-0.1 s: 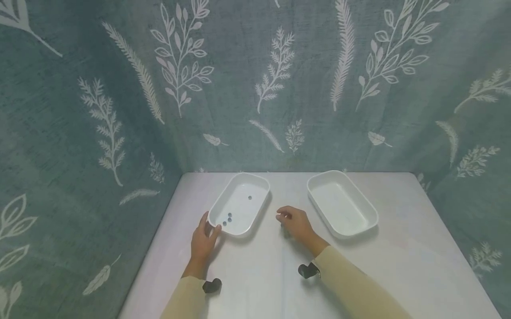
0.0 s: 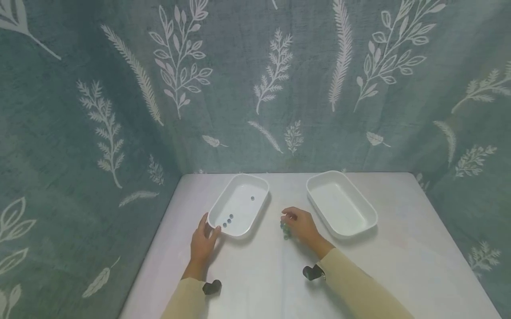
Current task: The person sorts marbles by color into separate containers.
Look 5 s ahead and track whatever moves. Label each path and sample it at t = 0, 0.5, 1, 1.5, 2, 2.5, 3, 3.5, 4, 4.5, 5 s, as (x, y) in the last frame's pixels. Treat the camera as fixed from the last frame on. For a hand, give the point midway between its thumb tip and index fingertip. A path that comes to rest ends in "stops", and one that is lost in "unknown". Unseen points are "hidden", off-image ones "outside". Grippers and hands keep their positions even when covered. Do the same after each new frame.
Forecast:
blue glass marble: hidden hidden (293, 234) (292, 234) (289, 233) (281, 230) (265, 230) (252, 230) (247, 230) (243, 230) hidden
right hand: (275, 214) (286, 222) (284, 233) (283, 235) (282, 232) (273, 230) (257, 230) (245, 231) (240, 230) stops

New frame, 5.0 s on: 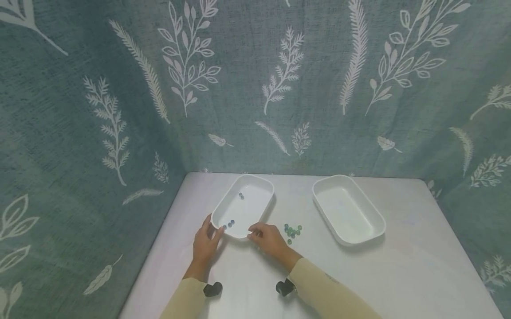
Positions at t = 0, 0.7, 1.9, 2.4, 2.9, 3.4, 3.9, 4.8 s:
blue glass marble: (286, 229) hidden hidden (283, 230) (282, 229) (283, 228) (286, 225) (286, 212)
right hand: (243, 231) (254, 229) (279, 226) (276, 228) (275, 229) (275, 227) (278, 223) (278, 211)

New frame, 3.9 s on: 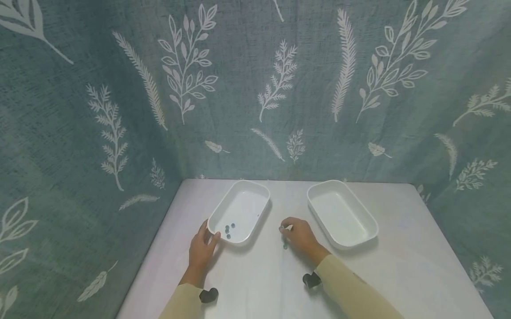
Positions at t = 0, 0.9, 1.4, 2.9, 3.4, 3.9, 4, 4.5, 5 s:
blue glass marble: (282, 229) (282, 215) (276, 211) (255, 225) (249, 229) (247, 233) (245, 234) hidden hidden
right hand: (274, 227) (274, 215) (269, 210) (249, 226) (242, 228) (240, 232) stops

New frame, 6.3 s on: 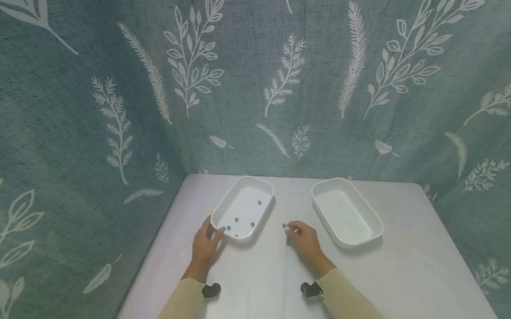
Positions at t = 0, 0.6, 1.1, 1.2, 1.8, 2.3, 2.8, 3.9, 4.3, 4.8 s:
blue glass marble: hidden hidden hidden hidden (288, 239) (288, 239) (289, 240) (283, 231) (275, 228) (268, 222)
right hand: (279, 227) (283, 233) (282, 235) (282, 235) (281, 236) (280, 237) (282, 239) (275, 228) (267, 225) (260, 221)

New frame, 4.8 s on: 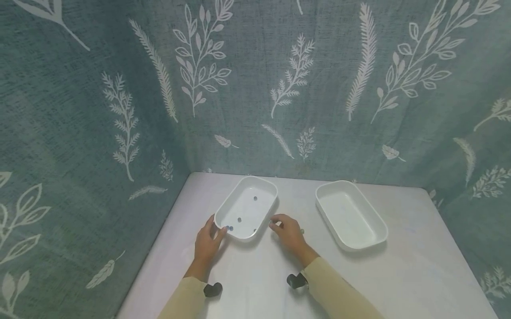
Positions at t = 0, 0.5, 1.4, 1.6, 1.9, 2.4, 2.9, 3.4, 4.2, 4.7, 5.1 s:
blue glass marble: (271, 222) (265, 219) (258, 222) (258, 222) (251, 194) hidden hidden hidden hidden hidden hidden
left hand: (215, 220) (215, 220) (214, 220) (214, 220) (215, 221) (215, 221) (214, 220) (213, 218) (216, 213) (250, 229) (277, 243)
right hand: (264, 220) (257, 220) (252, 221) (251, 221) (252, 221) (252, 221) (257, 221) (287, 217) (356, 224) (382, 232) (376, 231)

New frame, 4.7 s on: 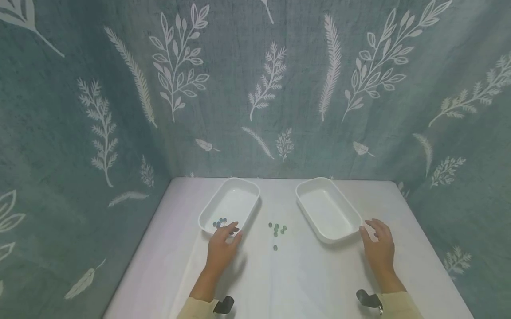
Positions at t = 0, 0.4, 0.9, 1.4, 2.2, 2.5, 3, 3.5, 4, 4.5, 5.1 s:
green glass marble: (275, 248) (275, 248) (275, 248) (275, 245) (275, 236) (281, 223) (288, 210) (293, 200) (299, 198) stops
left hand: (234, 228) (260, 240) (270, 241) (271, 242) (270, 234) (276, 221) (283, 209) (289, 199) (293, 198) stops

